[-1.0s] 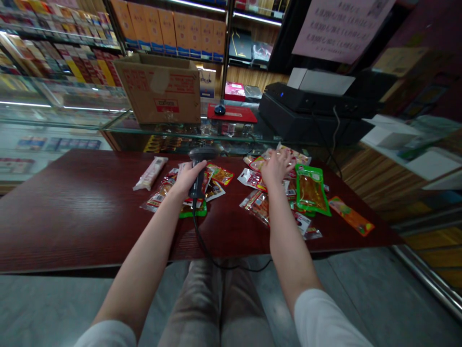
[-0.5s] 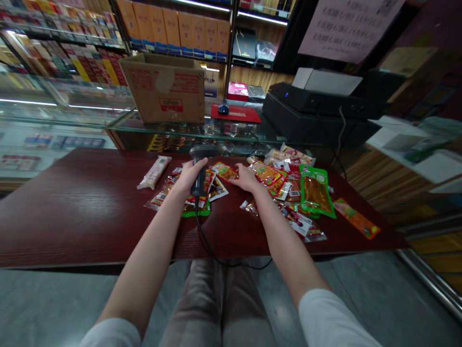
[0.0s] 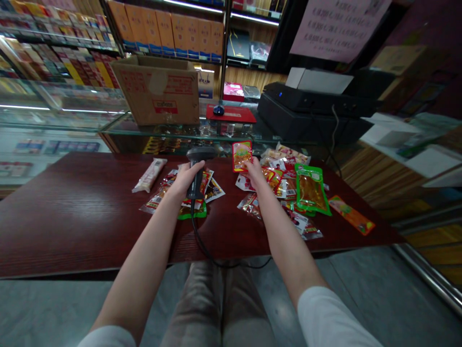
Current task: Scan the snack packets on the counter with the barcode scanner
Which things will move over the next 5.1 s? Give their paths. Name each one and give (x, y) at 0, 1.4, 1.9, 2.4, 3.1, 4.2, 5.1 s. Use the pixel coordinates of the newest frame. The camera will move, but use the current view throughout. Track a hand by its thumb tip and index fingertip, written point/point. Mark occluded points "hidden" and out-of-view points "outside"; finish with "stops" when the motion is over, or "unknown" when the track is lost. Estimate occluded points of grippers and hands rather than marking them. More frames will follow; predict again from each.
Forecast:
black barcode scanner: (196, 169) (192, 170) (187, 166) (204, 173) (185, 166) (183, 170) (200, 170)
small orange snack packet: (242, 156) (235, 172) stops
small white-edged dark snack packet: (214, 190) (217, 185) (233, 162) (241, 148) (255, 163) (262, 171) (262, 171)
small orange snack packet: (206, 180) (206, 180) (206, 180) (206, 180) (206, 180) (210, 191) (242, 159)
left hand: (206, 161)/(205, 169) (198, 161)/(199, 168) (191, 153)/(196, 164) (212, 164)/(213, 172) (196, 160)/(193, 166) (191, 162)/(191, 167) (207, 161)/(209, 170)
right hand: (243, 161)/(245, 159) (216, 187)/(221, 176) (231, 173)/(236, 165) (240, 160)/(245, 155) (253, 165)/(259, 156) (210, 208)/(210, 179) (253, 154)/(240, 155)

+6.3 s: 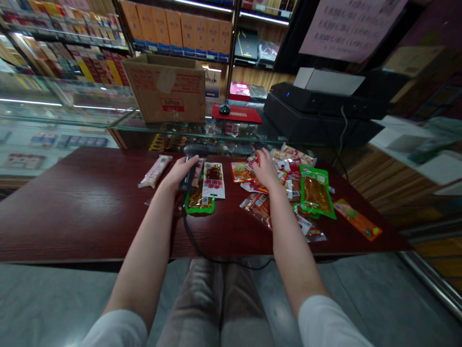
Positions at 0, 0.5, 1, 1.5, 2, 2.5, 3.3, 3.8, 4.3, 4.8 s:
black barcode scanner: (191, 163) (183, 165) (184, 166) (185, 165) (198, 166) (204, 167) (184, 167) (183, 166) (206, 166) (219, 176)
small orange snack packet: (256, 163) (249, 173) stops
white and red snack packet: (214, 179) (213, 178) (222, 181) (233, 171) (240, 164) (240, 166) (267, 172) stops
green snack pouch: (200, 198) (200, 198) (200, 198) (200, 198) (200, 198) (200, 198) (208, 189) (218, 187) (246, 151) (246, 152)
left hand: (201, 157)/(199, 163) (191, 157)/(191, 162) (192, 158)/(191, 164) (192, 158)/(192, 164) (204, 152)/(207, 164) (210, 156)/(211, 165) (191, 156)/(191, 165) (189, 154)/(192, 163) (209, 154)/(215, 169) (226, 167)/(226, 179)
right hand: (250, 163)/(252, 153) (212, 189)/(218, 173) (214, 190)/(231, 174) (232, 186)/(244, 167) (242, 173)/(245, 164) (242, 173)/(245, 164) (213, 195)/(220, 179) (219, 190)/(224, 187) (251, 152)/(248, 148) (252, 149)/(247, 150)

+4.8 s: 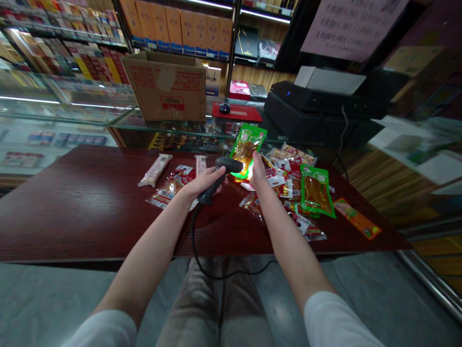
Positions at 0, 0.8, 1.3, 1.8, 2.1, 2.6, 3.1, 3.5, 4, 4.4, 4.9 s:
black barcode scanner: (219, 175) (205, 170) (187, 162) (203, 164) (209, 167) (190, 174) (193, 156) (188, 156) (186, 156) (199, 161) (214, 172)
green snack pouch: (248, 151) (276, 169) stops
pale pink snack bar: (201, 165) (201, 165) (213, 174) (237, 159) (241, 162) (289, 155) (293, 161) stops
clear and red spicy strip packet: (170, 188) (170, 188) (170, 188) (170, 188) (170, 188) (194, 186) (210, 185) (209, 186) (211, 184) (248, 160) (246, 163)
left hand: (227, 166)/(227, 178) (212, 163)/(210, 173) (190, 148)/(197, 159) (211, 154)/(208, 166) (216, 159)/(216, 170) (197, 160)/(195, 169) (186, 140)/(202, 153) (180, 140)/(196, 154) (182, 142)/(193, 156) (201, 149)/(207, 166) (222, 165)/(218, 177)
right hand: (252, 148)/(248, 149) (248, 162)/(243, 159) (215, 188)/(222, 180) (246, 169)/(244, 163) (246, 169)/(245, 161) (286, 163)/(295, 156) (217, 180)/(225, 164) (210, 193)/(220, 176) (213, 186)/(218, 173) (248, 162)/(257, 150) (248, 164)/(253, 151)

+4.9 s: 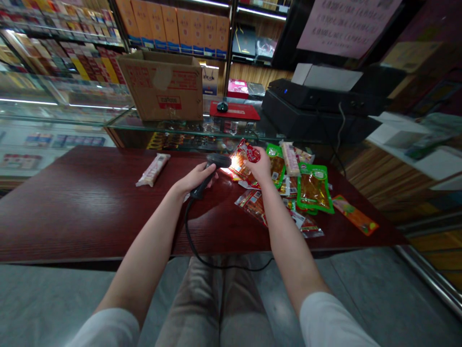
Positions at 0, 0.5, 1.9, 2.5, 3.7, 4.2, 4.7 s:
black barcode scanner: (211, 171) (175, 158) (177, 164) (187, 168) (191, 169) (194, 171) (207, 173)
clear and red spicy strip packet: (243, 161) (281, 153) (256, 178) stops
pale pink snack bar: (153, 170) hidden (212, 182) (232, 157) (292, 151) (266, 155) (251, 156)
left hand: (218, 164)/(215, 176) (189, 159)/(184, 159) (182, 159)/(181, 160) (193, 157)/(195, 167) (195, 157)/(199, 168) (198, 160)/(202, 170) (208, 166)/(213, 170)
right hand: (245, 162)/(250, 149) (282, 154)/(293, 142) (211, 185)/(218, 178) (241, 165)/(242, 159) (291, 156)/(302, 156) (276, 158)/(277, 153) (262, 158)/(257, 152)

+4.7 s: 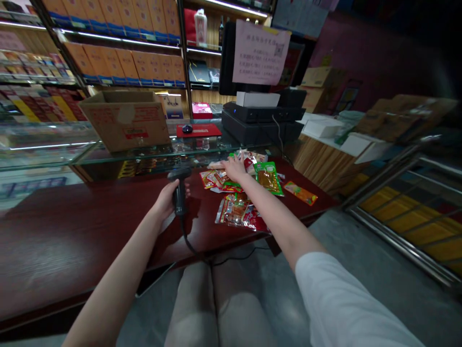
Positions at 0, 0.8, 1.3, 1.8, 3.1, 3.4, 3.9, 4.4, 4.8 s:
black barcode scanner: (180, 186) (231, 197) (278, 205) (246, 178) (222, 183) (232, 176) (233, 175) (233, 177) (223, 183)
clear and red spicy strip packet: (218, 179) (218, 179) (218, 179) (218, 179) (218, 179) (218, 179) (219, 182) (178, 158) (172, 163)
pale pink snack bar: (217, 166) (213, 171) (209, 177) stops
clear and red spicy strip packet: (240, 213) (240, 213) (242, 213) (193, 169) (162, 166) (151, 195) stops
left hand: (179, 180)/(185, 183) (234, 203)/(226, 194) (240, 225)/(236, 214) (200, 182)/(198, 177) (170, 174)/(162, 172) (165, 193)/(151, 186) (212, 187)/(212, 180) (178, 170)/(181, 167) (168, 173)/(180, 170)
right hand: (226, 165)/(222, 161) (231, 212)/(231, 203) (273, 214)/(273, 209) (243, 183)/(243, 181) (221, 185)/(220, 188) (231, 175)/(230, 179) (233, 172)/(229, 176) (234, 172)/(230, 180) (223, 179)/(220, 187)

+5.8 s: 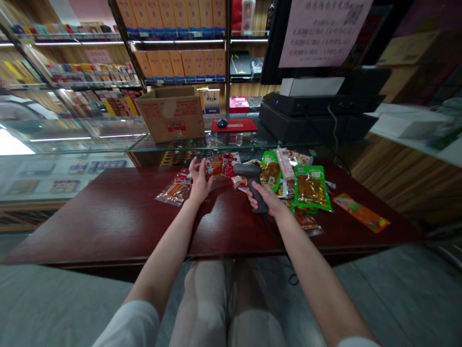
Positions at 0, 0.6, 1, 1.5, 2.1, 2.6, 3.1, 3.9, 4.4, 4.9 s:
black barcode scanner: (253, 183) (256, 182) (267, 175) (272, 178) (284, 174) (279, 175) (248, 190) (315, 175) (309, 180) (310, 178)
white and red snack packet: hidden hidden hidden hidden (261, 170) (261, 170) (261, 170) (261, 170) (264, 173) (239, 155)
green snack pouch: (271, 171) (271, 171) (271, 171) (271, 171) (275, 168) (246, 157) (201, 167) (169, 180) stops
clear and red spicy strip packet: (218, 166) (220, 165) (186, 178) (161, 185) stops
left hand: (212, 176)/(206, 159) (211, 174)/(209, 161) (187, 178)/(187, 170) (202, 178)/(193, 173) (263, 183)/(253, 178) (233, 168)/(230, 165) (203, 179)/(197, 176) (192, 182)/(189, 175) (261, 171)/(249, 166) (233, 156)/(232, 151)
right hand: (252, 182)/(249, 187) (255, 181)/(252, 187) (268, 174)/(262, 180) (272, 171)/(269, 180) (287, 167)/(278, 173) (282, 169)/(273, 175) (245, 188)/(242, 193) (315, 168)/(310, 175) (308, 176)/(301, 182) (304, 175)/(301, 183)

